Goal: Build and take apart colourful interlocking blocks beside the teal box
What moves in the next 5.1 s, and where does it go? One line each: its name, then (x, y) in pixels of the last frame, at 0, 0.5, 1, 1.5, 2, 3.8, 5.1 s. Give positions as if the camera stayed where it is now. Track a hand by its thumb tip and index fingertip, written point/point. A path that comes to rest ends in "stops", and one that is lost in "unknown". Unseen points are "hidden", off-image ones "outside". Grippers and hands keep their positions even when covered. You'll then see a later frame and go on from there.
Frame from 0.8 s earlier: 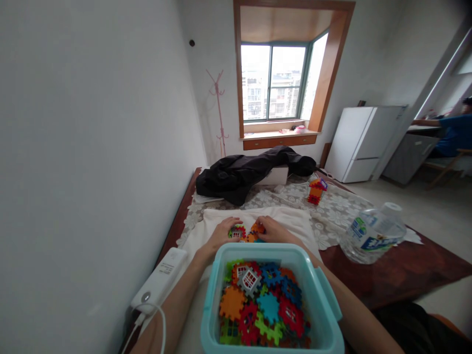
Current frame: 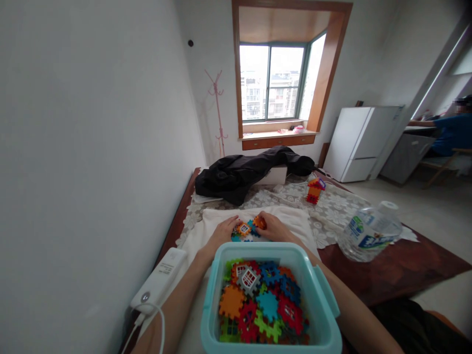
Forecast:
bunch of orange and purple blocks: (259, 223) (262, 213) (271, 292) (271, 292) (271, 292) hidden hidden
bunch of orange, teal and blue blocks: (246, 230) (246, 230) (251, 231) (258, 224) (266, 251) (270, 286) (270, 286)
left hand: (244, 243)/(243, 223) (239, 232)/(238, 219) (237, 233)/(240, 221) (233, 234)/(238, 225) (237, 243)/(238, 222) (241, 232)/(246, 226) (238, 232)/(238, 225)
right hand: (258, 228)/(258, 226) (268, 212)/(263, 210) (251, 236)/(244, 223) (256, 230)/(256, 224) (282, 222)/(261, 228) (248, 239)/(238, 224) (252, 229)/(247, 222)

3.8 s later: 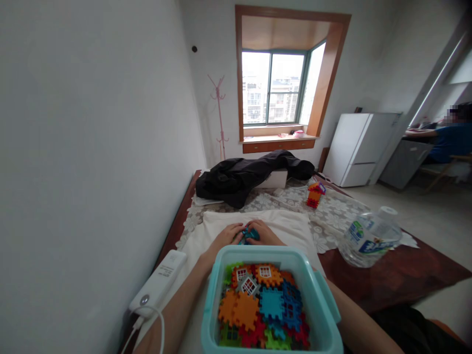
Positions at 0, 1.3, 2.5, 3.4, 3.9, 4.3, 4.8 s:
bunch of blue, teal and red blocks: (251, 235) (254, 229) (260, 228) (260, 226) (253, 231) (252, 233) (255, 228)
left hand: (241, 235)/(246, 229) (238, 235)/(238, 228) (241, 242)/(241, 231) (239, 238)/(237, 229) (240, 238)/(237, 231) (237, 241)/(239, 229) (240, 240)/(243, 233)
right hand: (249, 242)/(239, 226) (252, 232)/(248, 225) (257, 233)/(256, 228) (257, 229)/(255, 224) (253, 237)/(248, 230) (251, 241)/(248, 232) (256, 234)/(251, 226)

